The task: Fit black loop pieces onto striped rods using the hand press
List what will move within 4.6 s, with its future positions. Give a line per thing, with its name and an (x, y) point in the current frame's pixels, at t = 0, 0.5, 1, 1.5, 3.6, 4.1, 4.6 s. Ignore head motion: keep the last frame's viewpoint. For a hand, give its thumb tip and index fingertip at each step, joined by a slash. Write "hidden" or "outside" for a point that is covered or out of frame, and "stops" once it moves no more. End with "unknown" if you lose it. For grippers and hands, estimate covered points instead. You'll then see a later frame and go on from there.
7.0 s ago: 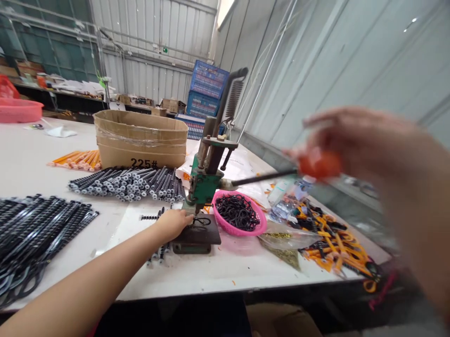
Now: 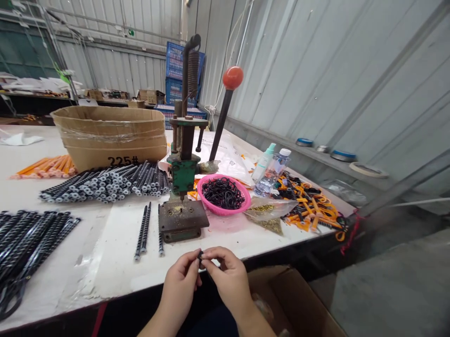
black striped rod: (198, 270) (197, 276) (160, 219) (151, 216) (64, 236) hidden hidden
black plastic loop piece: (201, 262) (205, 267) (186, 213) (183, 207) outside hidden hidden
left hand: (199, 257)/(200, 251) (202, 277)/(202, 259) (178, 216)/(184, 216) (170, 212)/(180, 208) (23, 240)/(47, 241) unknown
right hand: (204, 259)/(203, 259) (207, 271)/(210, 258) (188, 213)/(183, 212) (187, 211)/(179, 210) unknown

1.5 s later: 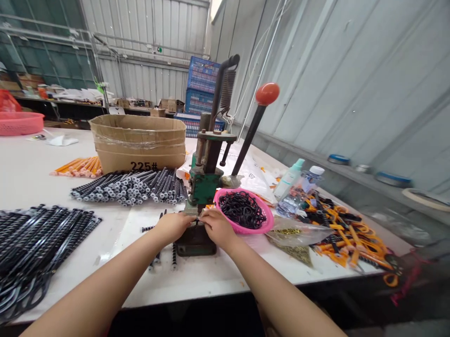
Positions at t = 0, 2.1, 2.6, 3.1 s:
black striped rod: (167, 224) (92, 236) hidden hidden
black plastic loop piece: (200, 219) (9, 284) hidden hidden
left hand: (187, 222)/(197, 219) (60, 237)/(78, 240) unknown

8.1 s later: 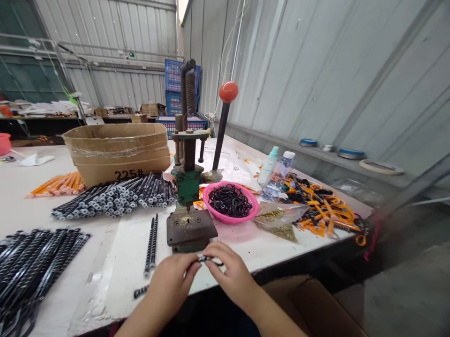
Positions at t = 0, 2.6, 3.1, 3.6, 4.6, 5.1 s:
black striped rod: (167, 277) (97, 225) outside hidden hidden hidden
black striped rod: (154, 242) (154, 242) (154, 242) (154, 242) (146, 276) (177, 281)
black plastic loop piece: (213, 261) (36, 216) outside hidden hidden hidden
left hand: (196, 259)/(200, 257) (90, 216)/(101, 216) outside unknown

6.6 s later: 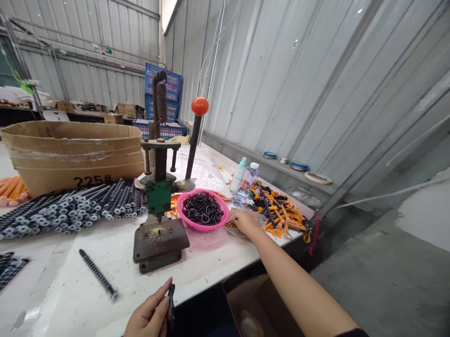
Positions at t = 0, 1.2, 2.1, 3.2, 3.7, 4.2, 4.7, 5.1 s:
black striped rod: hidden (178, 303) (177, 311) (175, 314) (175, 310) (177, 313) (151, 302) (133, 240)
black plastic loop piece: hidden (181, 291) (181, 299) (181, 305) (180, 303) (183, 304) (182, 284) (165, 228)

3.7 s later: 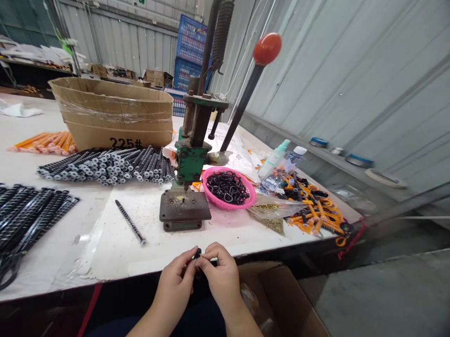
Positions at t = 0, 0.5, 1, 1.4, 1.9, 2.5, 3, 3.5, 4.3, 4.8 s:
press lever with orange knob: (245, 95) (245, 95) (245, 95) (245, 95) (245, 95) (245, 95) (245, 95) (242, 102) (220, 199) (241, 100)
black striped rod: (191, 264) (193, 267) (172, 253) (157, 200) (157, 200) (156, 200) (154, 202) (150, 202) (153, 198) (150, 205)
black plastic loop piece: (199, 260) (202, 262) (203, 246) (188, 196) (188, 196) (187, 195) (187, 196) (189, 199) stops
left hand: (196, 259)/(198, 248) (196, 264)/(200, 253) (189, 249)/(197, 240) (176, 197)/(184, 197) (172, 199)/(180, 198) (175, 197)/(182, 198) (174, 199)/(182, 197) (168, 204)/(181, 197) (170, 202)/(181, 199) (173, 202)/(177, 201)
right hand: (198, 257)/(205, 263) (201, 259)/(208, 267) (193, 247)/(191, 242) (186, 198)/(182, 196) (185, 198)/(181, 197) (185, 197)/(183, 198) (187, 197)/(182, 197) (252, 61)/(267, 33) (216, 270)/(216, 272) unknown

